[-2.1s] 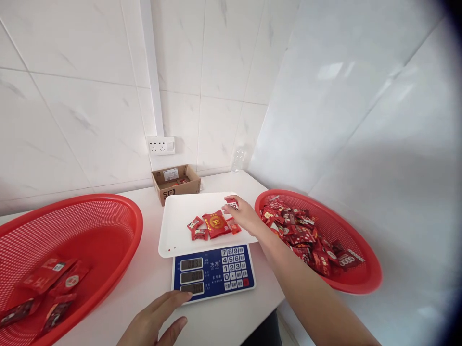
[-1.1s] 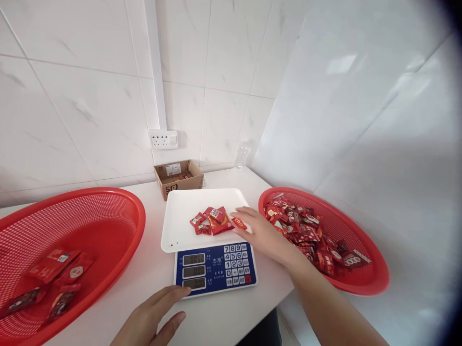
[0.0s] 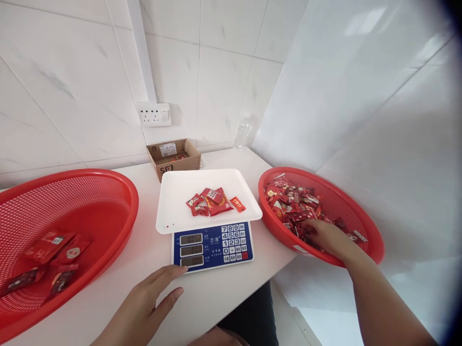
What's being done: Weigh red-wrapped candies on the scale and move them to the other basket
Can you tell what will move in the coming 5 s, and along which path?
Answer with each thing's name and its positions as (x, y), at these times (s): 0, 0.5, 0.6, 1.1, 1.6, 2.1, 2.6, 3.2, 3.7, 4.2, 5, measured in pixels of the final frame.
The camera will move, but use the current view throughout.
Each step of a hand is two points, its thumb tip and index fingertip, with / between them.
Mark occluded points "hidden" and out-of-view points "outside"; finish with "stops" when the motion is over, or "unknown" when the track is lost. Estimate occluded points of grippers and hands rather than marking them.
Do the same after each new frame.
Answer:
small orange-red candy: (238, 204) (238, 204) (238, 204) (238, 204) (238, 204) (238, 204) (238, 204) (238, 204) (238, 204) (238, 204) (228, 209)
red candy with silver-white edge: hidden hidden hidden (325, 204) (201, 269) (203, 192) (215, 186) stops
dark red foil candy: hidden hidden hidden (324, 216) (212, 288) (231, 283) (248, 291) (250, 285) (208, 298) (201, 301) (187, 289)
left hand: (179, 286)/(187, 266) (182, 287)/(190, 267) (182, 287)/(190, 266) (189, 291)/(198, 270) (207, 272)/(214, 259) (205, 187)/(205, 186) (220, 178)/(217, 175) (266, 344)/(262, 265) (208, 299)/(215, 305) (209, 307)/(215, 311) (196, 287)/(201, 287)
right hand: (314, 235)/(301, 231) (302, 232)/(302, 237) (302, 229)/(302, 233) (327, 208)/(331, 208) (213, 273)/(214, 270) (236, 268)/(237, 269) (252, 277)/(249, 277) (264, 273)/(260, 269) (220, 294)/(223, 305) (227, 267)/(223, 269) (232, 215)/(228, 207)

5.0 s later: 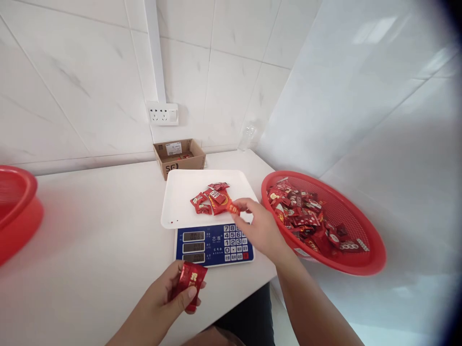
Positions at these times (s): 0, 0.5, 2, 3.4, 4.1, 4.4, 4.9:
small orange-red candy: (232, 208) (191, 295) (188, 305) (195, 327) (204, 301) (205, 295) (196, 293)
dark red foil candy: (191, 282) (188, 275) (186, 280) (191, 292) (196, 291) (201, 284) (188, 283)
left hand: (199, 279)/(203, 281) (192, 270)/(197, 266) (191, 279)/(197, 280) (205, 307)/(201, 306) (212, 299)/(212, 292) (212, 292)/(215, 289) (200, 282)/(202, 289)
right hand: (236, 214)/(232, 206) (210, 245)/(205, 240) (199, 216)/(195, 214) (235, 254)/(227, 248) (205, 306)/(211, 320) (212, 293)/(215, 307) (207, 215)/(205, 214)

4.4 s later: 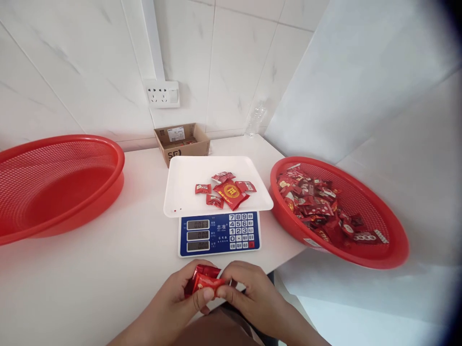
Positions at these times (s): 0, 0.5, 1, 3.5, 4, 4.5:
small orange-red candy: (209, 284) (200, 283) (202, 283) hidden hidden hidden
red candy with silver-white edge: (223, 178) (223, 178) (223, 178) (223, 178) (230, 180) (233, 181)
dark red foil candy: (204, 274) (191, 272) (197, 270) hidden hidden (198, 261)
small red patterned candy: (214, 201) (211, 199) (208, 296) hidden hidden (197, 276)
left hand: (216, 283)/(220, 278) (203, 273)/(206, 278) (204, 266)/(200, 245) unknown
right hand: (216, 283)/(220, 295) (211, 204)/(209, 202) (215, 306)/(202, 297) (185, 196)/(189, 201) (228, 181)/(222, 179) (235, 251)/(222, 217)

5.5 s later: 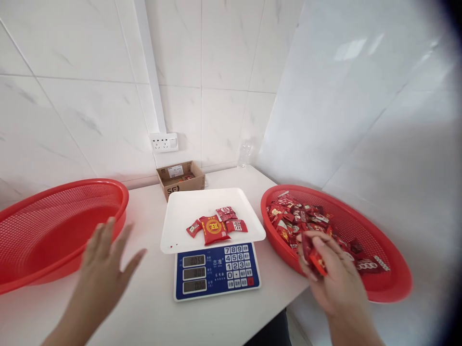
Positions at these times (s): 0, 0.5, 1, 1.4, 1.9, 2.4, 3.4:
small red candy with white label: (194, 228) (194, 228) (198, 225) (165, 230) (100, 239) hidden hidden
red plastic mesh basket: (56, 231) (65, 243) (75, 256) stops

